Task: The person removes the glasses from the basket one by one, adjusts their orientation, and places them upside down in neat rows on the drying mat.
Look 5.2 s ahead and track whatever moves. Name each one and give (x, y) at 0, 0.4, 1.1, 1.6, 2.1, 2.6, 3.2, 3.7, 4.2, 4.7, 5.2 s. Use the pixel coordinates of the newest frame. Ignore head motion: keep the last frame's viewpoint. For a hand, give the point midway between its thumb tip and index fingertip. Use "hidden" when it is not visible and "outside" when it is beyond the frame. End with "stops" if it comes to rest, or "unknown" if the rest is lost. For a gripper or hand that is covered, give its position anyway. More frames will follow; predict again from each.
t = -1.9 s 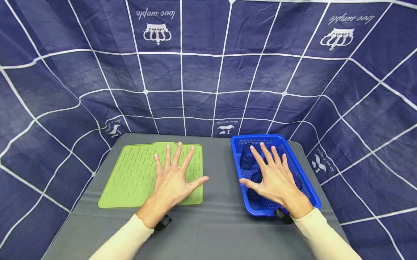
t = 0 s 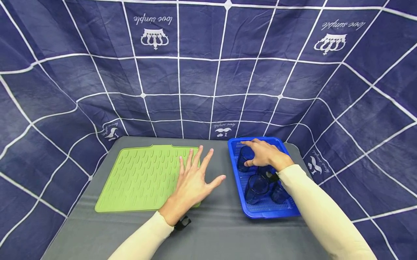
translucent blue drinking glass: (246, 159) (246, 159) (246, 158) (245, 157) (247, 155) (248, 151) (240, 154) (233, 160) (229, 163) (227, 165) (228, 168)
right hand: (241, 154) (239, 156) (242, 157) (243, 155) (246, 153) (246, 150) (242, 154) (237, 160) (235, 162) (235, 163) (238, 165)

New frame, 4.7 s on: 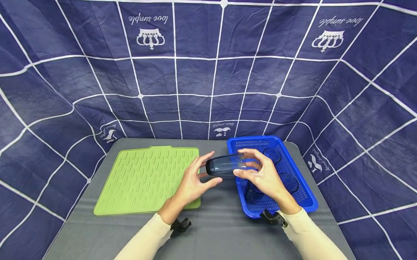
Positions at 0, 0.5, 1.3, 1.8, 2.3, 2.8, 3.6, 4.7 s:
translucent blue drinking glass: (226, 165) (226, 168) (223, 170) (221, 172) (217, 174) (212, 175) (192, 167) (167, 154)
left hand: (216, 168) (215, 171) (214, 179) (212, 181) (208, 183) (203, 184) (185, 173) (158, 157)
right hand: (234, 163) (237, 165) (234, 166) (232, 167) (229, 173) (225, 174) (225, 171) (230, 170)

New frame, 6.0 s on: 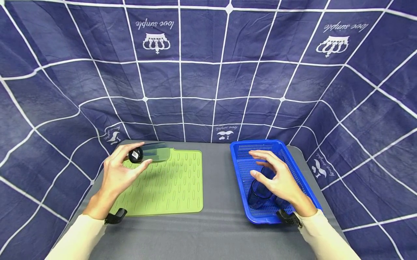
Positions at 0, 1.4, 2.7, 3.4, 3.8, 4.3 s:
translucent blue drinking glass: (150, 153) (133, 153) (129, 155) (128, 158) stops
left hand: (142, 153) (124, 148) (122, 148) (122, 150) stops
right hand: (249, 164) (266, 156) (273, 153) (275, 152) stops

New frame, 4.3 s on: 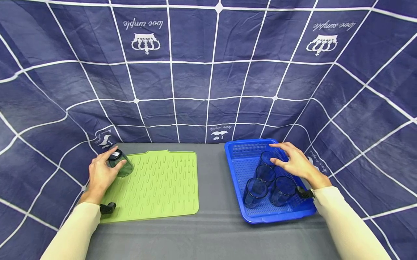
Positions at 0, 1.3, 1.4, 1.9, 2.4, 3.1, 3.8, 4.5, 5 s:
translucent blue drinking glass: (267, 162) (267, 162) (267, 162) (267, 162) (268, 161) (270, 161) (273, 153) (270, 150) (266, 150)
right hand: (270, 153) (263, 160) (265, 159) (265, 162) (265, 162) (267, 161) (271, 152) (268, 148) (264, 147)

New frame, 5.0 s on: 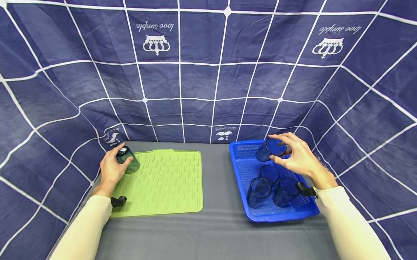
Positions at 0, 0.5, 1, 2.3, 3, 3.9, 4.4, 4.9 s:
translucent blue drinking glass: (271, 149) (265, 150) (261, 152) (252, 155) (244, 158) (240, 160) (237, 160) (234, 160)
left hand: (121, 152) (122, 152) (124, 151) (147, 147) (161, 149) (178, 154) (186, 156) (195, 156)
right hand: (269, 147) (264, 148) (260, 149) (252, 153) (246, 157) (242, 158) stops

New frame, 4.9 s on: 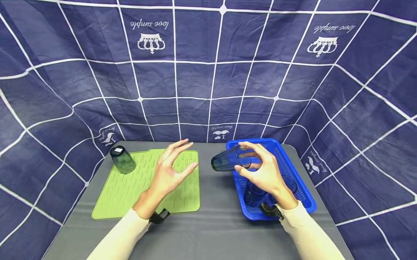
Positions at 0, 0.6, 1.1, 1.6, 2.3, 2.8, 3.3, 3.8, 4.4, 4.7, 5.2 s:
translucent blue drinking glass: (231, 159) (231, 160) (227, 159) (222, 158) (222, 160) (217, 164) (217, 165) (214, 164) (203, 158) (197, 156) (187, 155)
left hand: (191, 155) (200, 154) (203, 155) (202, 156) (202, 158) (209, 167) (210, 170) (208, 169) (196, 162) (189, 160) (179, 158)
right hand: (236, 157) (240, 157) (240, 156) (238, 156) (237, 162) (233, 167) (232, 168) (230, 165) (235, 159) (239, 158) (246, 160)

